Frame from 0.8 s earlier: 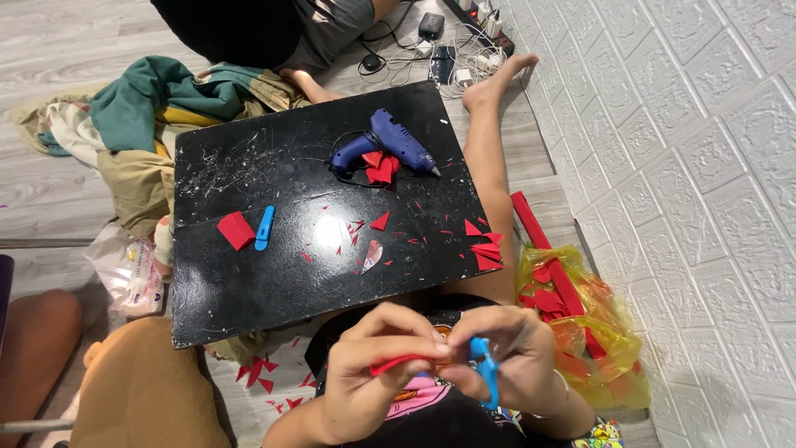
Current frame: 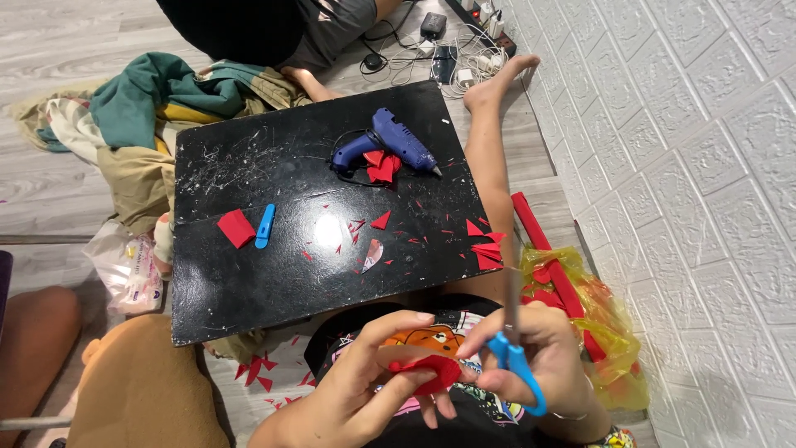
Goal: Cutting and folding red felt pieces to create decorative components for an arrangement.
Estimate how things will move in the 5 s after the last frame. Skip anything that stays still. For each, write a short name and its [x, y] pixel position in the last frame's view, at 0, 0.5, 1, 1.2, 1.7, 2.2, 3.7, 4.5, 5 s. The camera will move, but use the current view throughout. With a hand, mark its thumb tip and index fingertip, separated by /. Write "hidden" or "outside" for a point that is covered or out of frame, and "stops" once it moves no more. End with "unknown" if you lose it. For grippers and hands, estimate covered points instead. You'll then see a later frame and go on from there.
blue-handled scissors: [511, 345] [494, 336] [507, 338] [512, 338] [526, 353] [521, 361] [527, 353] [508, 366] [465, 372]
red felt petal: [428, 372] [431, 378] [439, 383] [437, 375] [420, 354] [390, 327] [414, 301] [422, 321] [414, 337]
red felt petal: [430, 373] [433, 379] [440, 384] [440, 376] [437, 361] [433, 379] [436, 359] [425, 348] [403, 363]
left hand: [419, 381]/[427, 313] [420, 391]/[439, 332] [419, 382]/[433, 371] [408, 397]/[428, 394] [392, 381]/[402, 388] [389, 337]/[368, 348] [389, 336]/[416, 331] [431, 354]/[437, 335] [425, 370]/[427, 353]
right hand: [471, 382]/[467, 355] [468, 376]/[470, 368] [474, 370]/[474, 363] [476, 364]/[476, 354] [481, 369]/[484, 353] [475, 375]/[482, 364] [475, 363]/[484, 356] [461, 358]/[469, 351] [436, 415]/[451, 340]

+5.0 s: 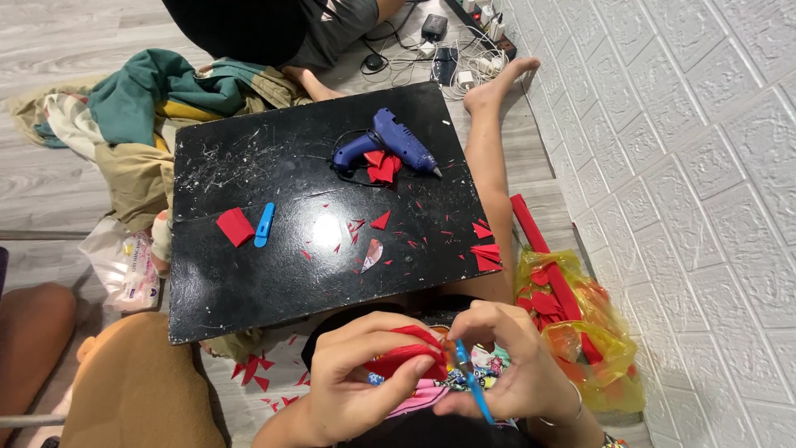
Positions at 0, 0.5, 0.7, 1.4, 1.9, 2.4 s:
right hand: [438, 413]/[453, 338] [432, 419]/[440, 365] [430, 412]/[436, 362] [424, 393]/[438, 358] stops

